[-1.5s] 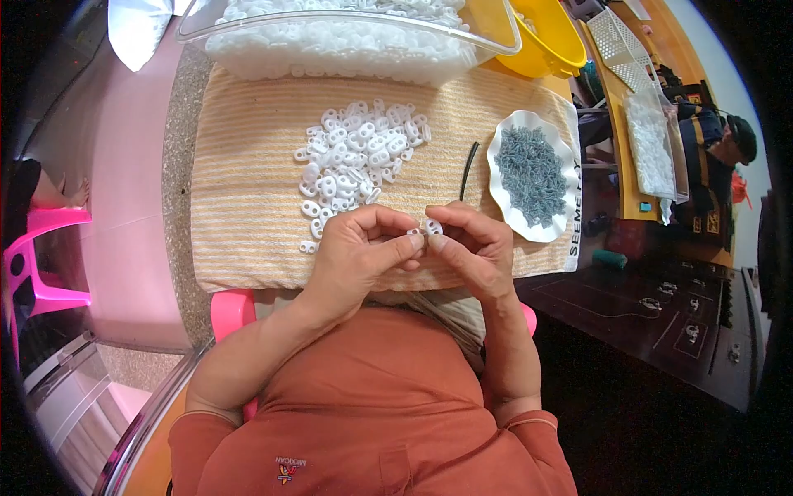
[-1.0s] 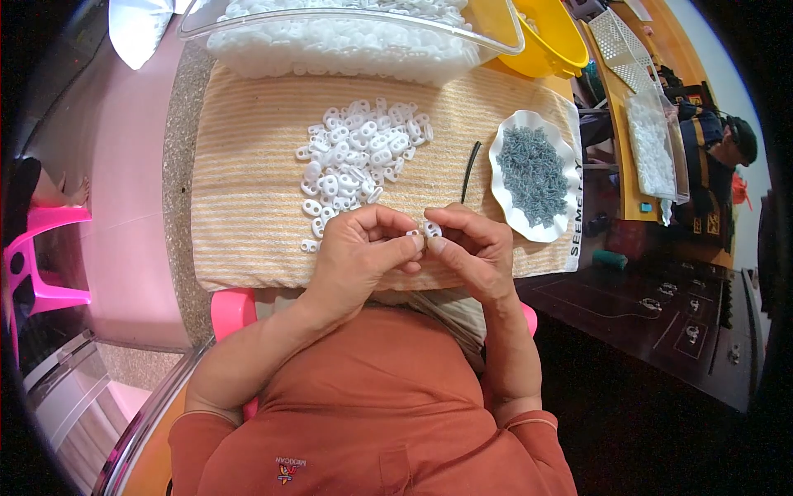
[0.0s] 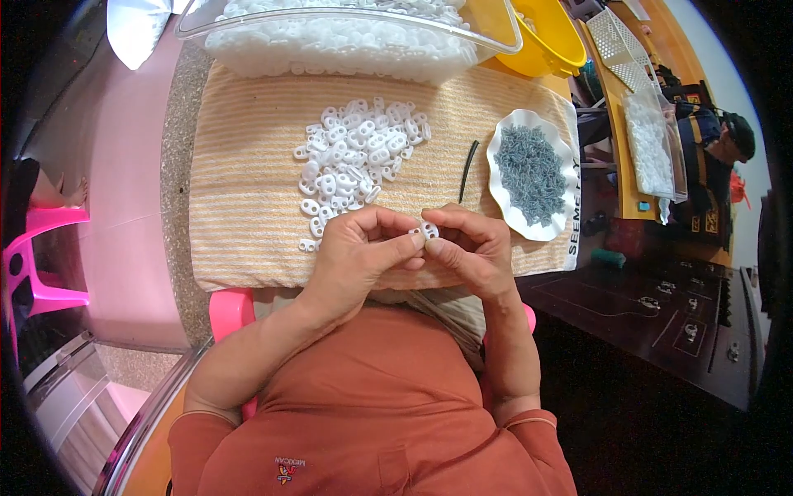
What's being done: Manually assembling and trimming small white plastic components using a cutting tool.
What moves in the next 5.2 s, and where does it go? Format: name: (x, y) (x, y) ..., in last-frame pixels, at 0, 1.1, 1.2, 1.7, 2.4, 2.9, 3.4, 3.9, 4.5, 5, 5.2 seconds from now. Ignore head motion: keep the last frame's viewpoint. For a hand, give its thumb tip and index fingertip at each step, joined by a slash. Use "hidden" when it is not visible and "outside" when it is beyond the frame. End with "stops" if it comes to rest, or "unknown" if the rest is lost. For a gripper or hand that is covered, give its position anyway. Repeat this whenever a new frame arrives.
white plastic cord lock shell: (429, 231) (432, 239) (433, 240) (433, 241) (435, 241) (434, 253) (435, 258) stops
white plastic cord lock insert: (414, 232) (423, 240) (423, 240) (424, 239) (425, 240) (424, 250) (424, 255) (424, 262) hidden hidden hidden
left hand: (416, 237)/(417, 228) (416, 238)/(418, 234) (416, 238)/(418, 234) (415, 237)/(417, 234) (417, 239)/(420, 234) (418, 245)/(415, 244) (416, 247)/(413, 248) (419, 259)/(410, 258) (418, 254)/(415, 254) stops
right hand: (430, 247)/(423, 214) (432, 255)/(428, 220) (431, 256)/(428, 221) (430, 257)/(429, 226) (428, 261)/(430, 224) (426, 274)/(431, 236) (424, 278)/(434, 239) (421, 285)/(430, 248) stops

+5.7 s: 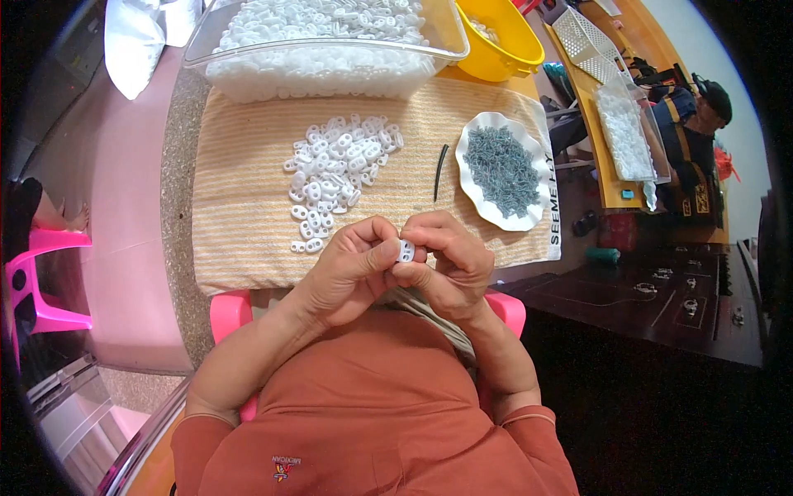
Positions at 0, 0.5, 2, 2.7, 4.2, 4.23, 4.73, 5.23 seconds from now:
blue folding knife: (627, 195) (627, 195) (627, 195) (627, 195) (627, 194) (623, 195) (606, 188) (610, 185)
white plastic cord lock shell: (406, 252) (404, 247) (401, 241) (391, 230) (376, 232) (376, 232) hidden hidden
left hand: (391, 241)/(393, 247) (390, 236)/(393, 243) (389, 232)/(394, 237) (375, 220)/(367, 216) (377, 233)/(368, 221) (379, 233)/(369, 222) (381, 246)/(378, 238) (392, 238)/(388, 231)
right hand: (397, 270)/(404, 236) (395, 267)/(405, 232) (395, 260)/(402, 228) (415, 241)/(418, 230) (619, 189)/(617, 195) (619, 190)/(617, 197) (599, 193)/(607, 196) (609, 195)/(609, 189)

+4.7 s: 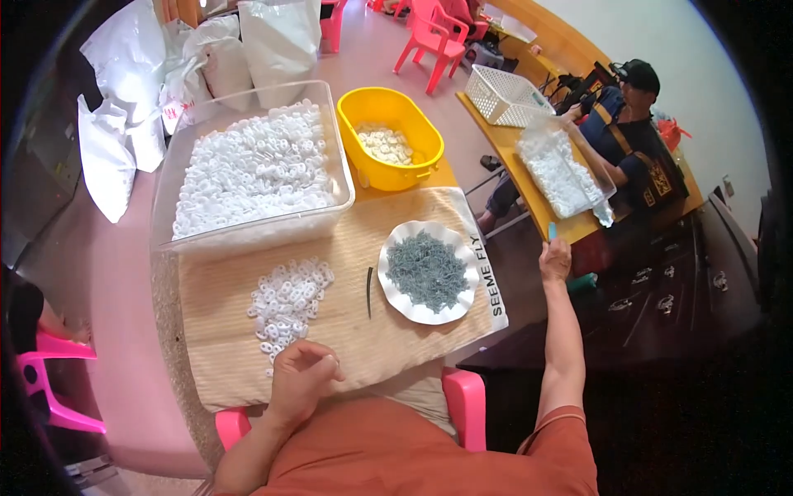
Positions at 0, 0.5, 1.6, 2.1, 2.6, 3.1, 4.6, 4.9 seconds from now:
blue folding knife: (551, 232) (555, 230) (362, 380) (373, 380) (410, 372) (414, 380) (397, 384) (397, 384)
white plastic cord lock shell: hidden hidden (335, 356) (344, 357) (352, 358) (360, 358) (353, 353) (350, 355)
left hand: (330, 363)/(327, 358) (338, 356)/(334, 350) (347, 371)/(334, 349) (360, 382)/(346, 356) (373, 390)/(363, 367) (360, 372)/(359, 354) (347, 361)/(347, 348) (348, 363)/(351, 351)
right hand: (545, 240)/(552, 240) (553, 239)/(552, 233) (384, 373)/(378, 369) (393, 352)/(386, 358) (433, 327)/(422, 334) (431, 331)/(423, 338) (390, 350)/(390, 356) (393, 349)/(392, 355)

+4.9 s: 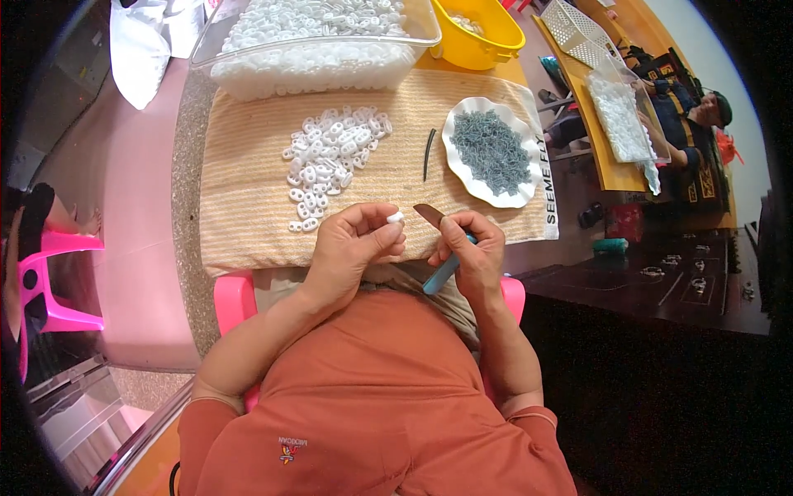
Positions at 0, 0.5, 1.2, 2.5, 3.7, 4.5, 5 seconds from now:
blue folding knife: (449, 258) (445, 266) (444, 273) (417, 235) stops
right hand: (447, 220)/(442, 230) (440, 227)/(438, 235) (435, 226)/(433, 235) (421, 243)/(428, 239) (417, 241)/(425, 241) (425, 241)/(432, 244) (423, 243)/(431, 243)

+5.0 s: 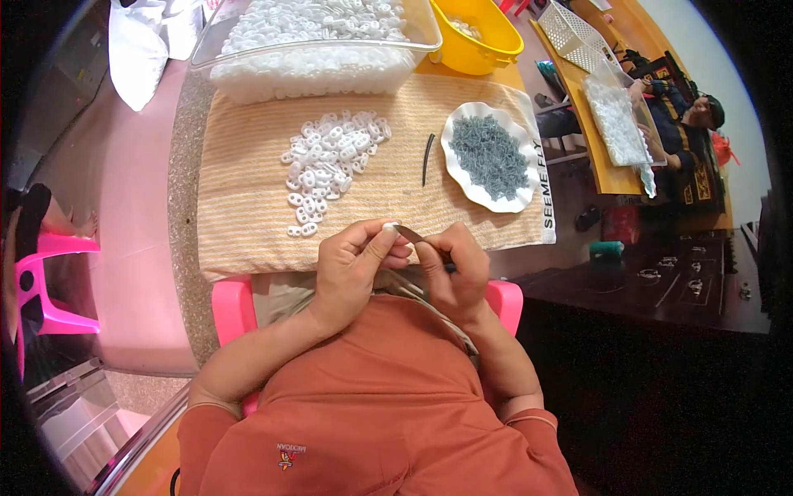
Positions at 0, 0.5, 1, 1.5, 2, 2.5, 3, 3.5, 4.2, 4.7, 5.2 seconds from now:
blue folding knife: (418, 239) (422, 241) (416, 243) (425, 237) (442, 299) (423, 340) (600, 178) (616, 185) (608, 179) (606, 171) (606, 171)
white plastic cord lock insert: hidden hidden hidden (385, 226) (383, 224) (375, 221) (375, 220) (370, 227) (373, 223) (389, 228) (396, 228)
left hand: (389, 231)/(401, 229) (389, 231)/(402, 233) (387, 229)/(399, 234) (392, 230)/(398, 231) (389, 228)/(393, 228) (381, 225)/(387, 223) (380, 224)/(384, 222) (376, 230)/(378, 227) (379, 228)/(382, 225) (390, 233)/(392, 217) (394, 235)/(399, 218)
right hand: (424, 247)/(431, 247) (425, 245)/(433, 248) (419, 252)/(427, 248) (426, 245)/(431, 247) (448, 258)/(445, 244) (437, 343)/(435, 325) (599, 187)/(599, 183) (608, 182)/(611, 184) (617, 167)/(619, 166) (416, 239)/(406, 219) (411, 231)/(406, 235)

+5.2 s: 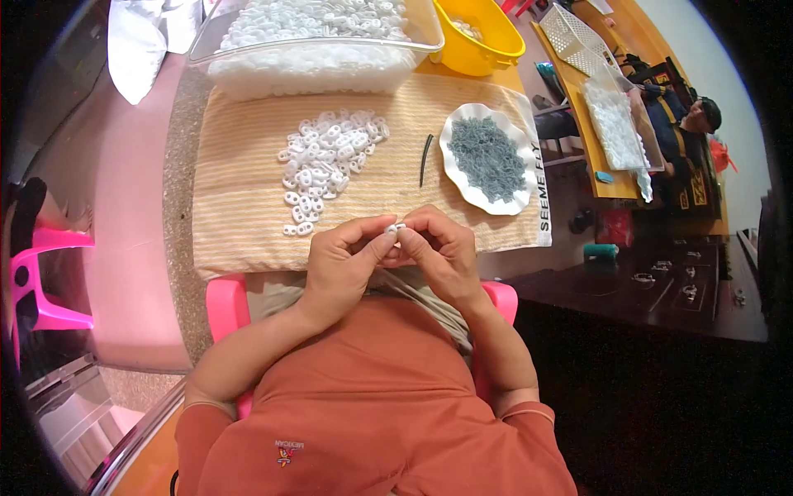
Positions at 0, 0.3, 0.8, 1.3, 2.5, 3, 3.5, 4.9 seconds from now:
right hand: (406, 232)/(401, 237) (409, 229)/(400, 232) (412, 227)/(402, 232) (416, 223)/(407, 233) (420, 225)/(414, 223) (416, 228)/(411, 224) (408, 232)/(400, 231) (414, 239)/(403, 229)

